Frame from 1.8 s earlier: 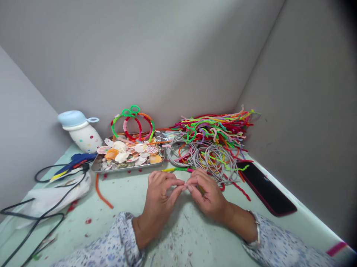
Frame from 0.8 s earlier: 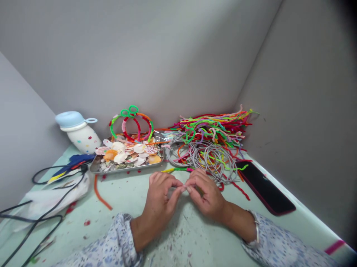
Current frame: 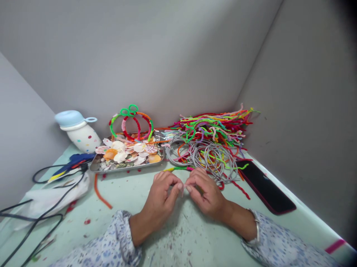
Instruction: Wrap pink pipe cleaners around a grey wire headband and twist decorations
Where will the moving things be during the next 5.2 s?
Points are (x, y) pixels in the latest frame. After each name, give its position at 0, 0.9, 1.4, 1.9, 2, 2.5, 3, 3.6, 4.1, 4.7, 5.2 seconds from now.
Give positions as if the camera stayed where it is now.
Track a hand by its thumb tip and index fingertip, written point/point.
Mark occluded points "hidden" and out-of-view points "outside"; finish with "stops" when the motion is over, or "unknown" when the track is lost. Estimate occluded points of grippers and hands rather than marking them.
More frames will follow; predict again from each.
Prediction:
pale pink pipe cleaner: (184, 189) (184, 195) (184, 197) (184, 195) (184, 195) (185, 194) (184, 192) (185, 192) stops
left hand: (181, 183)/(182, 192) (182, 185)/(183, 198) (183, 186)/(183, 198) (182, 185)/(183, 196) (182, 186)/(182, 198) (181, 185)/(184, 196) (183, 192)/(184, 195) (184, 189)/(183, 188) stops

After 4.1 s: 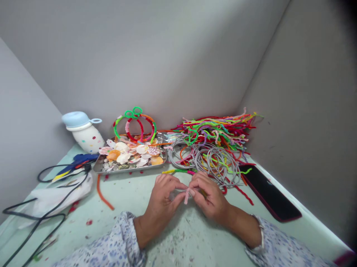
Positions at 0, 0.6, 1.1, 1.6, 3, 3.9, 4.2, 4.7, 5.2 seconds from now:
left hand: (188, 192)/(187, 191) (190, 192)/(186, 192) (189, 192)/(184, 193) (188, 191)/(187, 190) (185, 190)/(184, 194) (185, 189)/(182, 196) stops

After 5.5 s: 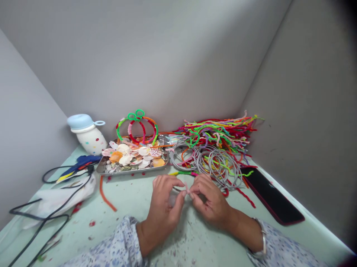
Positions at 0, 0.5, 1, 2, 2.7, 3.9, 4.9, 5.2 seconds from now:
pale pink pipe cleaner: (188, 191) (190, 191) (191, 192) (190, 192) (190, 194) (192, 195) (191, 198) (192, 198)
left hand: (183, 192)/(184, 189) (185, 192)/(191, 193) (186, 192)/(192, 192) (186, 190)/(190, 190) (186, 190)/(189, 193) (189, 193)/(189, 196) (189, 194)/(188, 202) (190, 193)/(189, 202)

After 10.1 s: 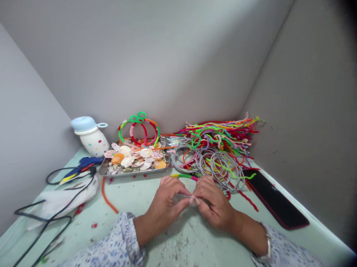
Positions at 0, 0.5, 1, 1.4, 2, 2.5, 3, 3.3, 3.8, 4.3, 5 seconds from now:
left hand: (195, 199)/(191, 198) (193, 197)/(192, 197) (192, 197)/(190, 199) (193, 196)/(189, 199) (192, 196)/(190, 197) (192, 195)/(191, 197) (193, 196)/(191, 199) (194, 198)/(190, 201) (192, 194)/(190, 200) stops

